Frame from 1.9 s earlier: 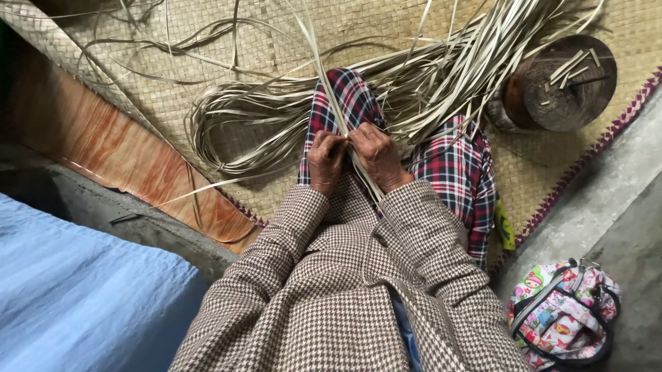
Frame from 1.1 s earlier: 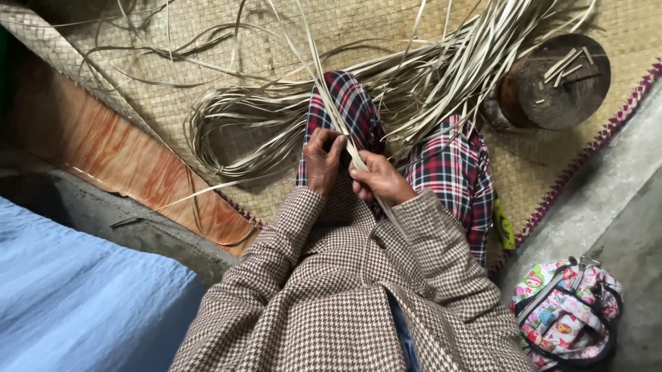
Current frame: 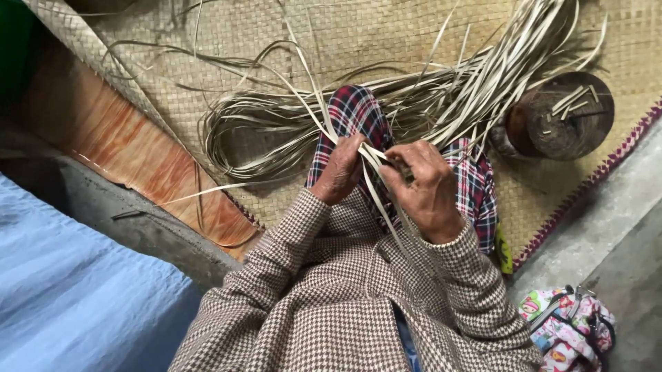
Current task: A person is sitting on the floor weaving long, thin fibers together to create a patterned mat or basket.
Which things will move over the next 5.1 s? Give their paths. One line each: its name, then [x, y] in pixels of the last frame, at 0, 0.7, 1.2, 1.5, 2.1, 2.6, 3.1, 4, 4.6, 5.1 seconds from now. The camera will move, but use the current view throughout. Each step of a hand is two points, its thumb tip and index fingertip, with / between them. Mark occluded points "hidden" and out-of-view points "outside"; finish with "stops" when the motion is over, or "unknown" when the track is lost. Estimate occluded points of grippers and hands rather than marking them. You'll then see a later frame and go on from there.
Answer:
small interwoven bunch of pale fiber strips: [362, 149] [354, 149] [357, 150] [361, 154] [359, 154] [368, 155] [373, 159] [373, 156] [380, 150] [374, 153]
left hand: [363, 156]/[374, 146] [353, 147]/[359, 151] [372, 153]/[377, 155] [373, 154]/[379, 160] [371, 154]/[380, 161] [373, 154]/[373, 156] [385, 159]/[387, 158] [373, 148]/[376, 148] [349, 154]/[352, 145] [356, 151]/[367, 143]
right hand: [382, 164]/[389, 154] [346, 193]/[350, 190] [382, 152]/[387, 158] [391, 130]/[390, 136] [393, 132]/[391, 140] [369, 192]/[382, 150] [382, 162]/[387, 148] [358, 193]/[366, 179] [377, 166]/[376, 166] [370, 170]/[369, 175]

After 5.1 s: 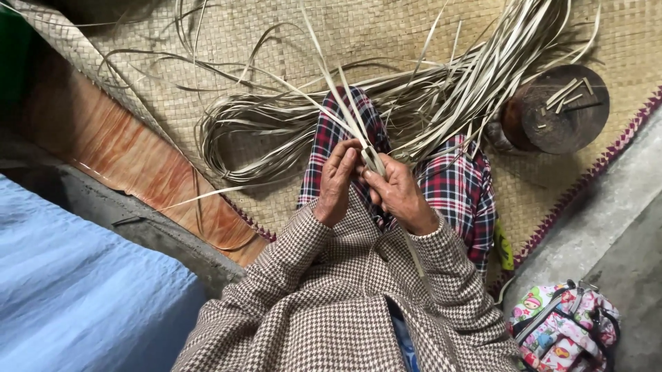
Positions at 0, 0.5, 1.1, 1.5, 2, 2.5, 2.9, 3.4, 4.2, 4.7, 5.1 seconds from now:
small interwoven bunch of pale fiber strips: [369, 153] [367, 157] [369, 153] [373, 155] [375, 158] [373, 156] [366, 160] [351, 163] [355, 154] [357, 151] [363, 153]
left hand: [351, 151]/[362, 144] [368, 156]/[360, 148] [347, 143]/[358, 150] [364, 148]/[364, 148] [367, 149]/[366, 149] [352, 141]/[387, 147] [362, 135]/[369, 140] [342, 133]/[345, 138] [359, 133]/[338, 119] [351, 138]/[336, 119] [356, 141]/[346, 124]
right hand: [366, 171]/[364, 175] [362, 173]/[359, 177] [371, 161]/[367, 178] [376, 166]/[370, 181] [374, 168]/[368, 184] [376, 167]/[368, 182] [372, 172]/[370, 187] outside/[497, 370] [429, 169]/[437, 155] [447, 163]/[450, 160] [449, 172]/[455, 175]

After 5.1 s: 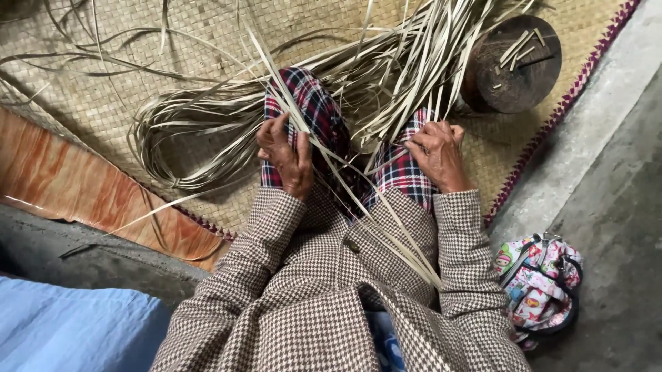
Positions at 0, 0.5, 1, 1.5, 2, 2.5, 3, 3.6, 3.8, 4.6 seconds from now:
small interwoven bunch of pale fiber strips: [312, 139] [327, 160] [309, 143] stops
single long pale fiber strip: hidden hidden hidden [467, 72] [359, 96] [275, 139] [240, 148] [224, 171] [339, 131] [178, 211]
left hand: [305, 128]/[290, 111] [370, 159]/[372, 153] [361, 157]/[361, 154] [358, 149]/[360, 146] [354, 136]/[355, 133] [190, 119]/[193, 121] [99, 153]/[101, 155] outside outside [254, 155]/[242, 142]
right hand: [406, 144]/[412, 147] [394, 135]/[415, 139] [382, 131]/[400, 129] [424, 131]/[423, 123] [361, 155]/[360, 152] [344, 137]/[344, 137] [353, 140]/[354, 141] [356, 123]/[356, 123] [339, 130]/[339, 130] [322, 136]/[325, 136]

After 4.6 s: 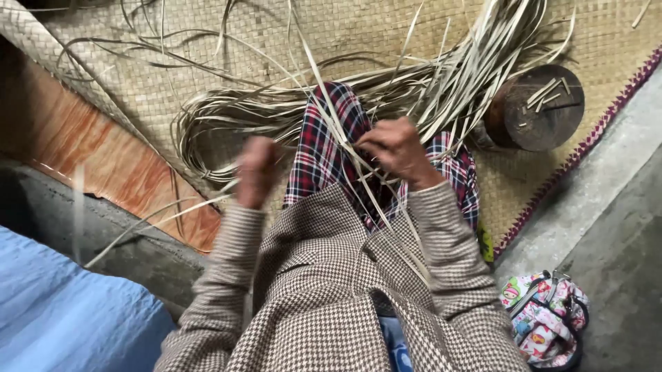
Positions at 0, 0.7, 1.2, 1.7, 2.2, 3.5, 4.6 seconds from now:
single long pale fiber strip: [212, 200] [275, 137] [327, 155] [329, 144] [334, 142] [349, 143] [332, 143]
left hand: [287, 157]/[278, 143] [117, 158]/[120, 157] [311, 156]/[310, 153] [317, 148]/[314, 147] [335, 146]/[334, 141] [341, 148]/[342, 146] [325, 152]/[326, 149]
right hand: [361, 147]/[363, 148] [512, 114]/[513, 112] [392, 128]/[388, 114] [353, 141]/[352, 138] [342, 140]/[341, 137] [347, 173]/[356, 157] [330, 169]/[331, 163]

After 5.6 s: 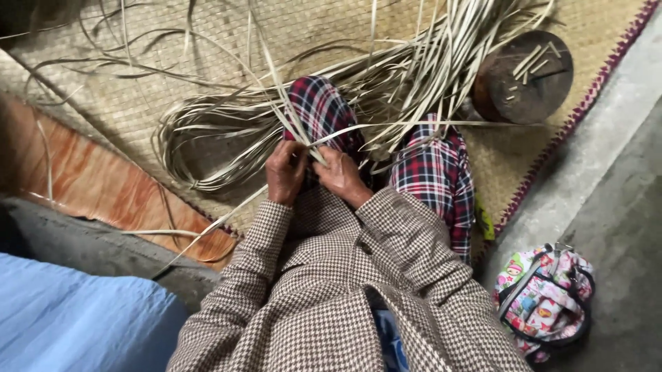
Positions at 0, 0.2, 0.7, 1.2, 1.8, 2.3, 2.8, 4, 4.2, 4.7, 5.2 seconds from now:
right hand: [314, 165]/[315, 162] [315, 166]/[316, 164] [315, 166]/[316, 163] [312, 160]/[321, 165] [324, 165]/[325, 163] [305, 143]/[307, 138] [342, 102]/[342, 52] [320, 152]/[321, 150] [320, 149]/[321, 149] [324, 154]/[324, 147] [329, 140]/[327, 134]

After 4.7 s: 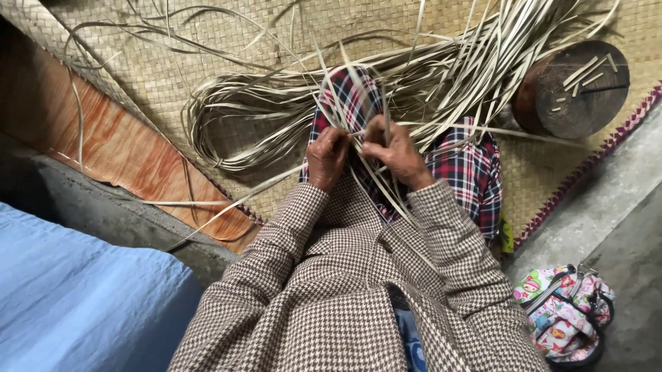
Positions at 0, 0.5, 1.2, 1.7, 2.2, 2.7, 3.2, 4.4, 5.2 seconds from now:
single long pale fiber strip: [356, 134] [355, 132] [352, 125] [355, 129] [351, 127] [351, 128] [351, 130] [364, 150] [380, 154]
right hand: [363, 148]/[364, 141] [366, 134]/[366, 128] [354, 122]/[360, 115] [367, 134]/[368, 126] [353, 140]/[352, 132] [354, 135]/[353, 131] [358, 138]/[356, 132] [383, 150]/[385, 149] [573, 152]/[644, 123]

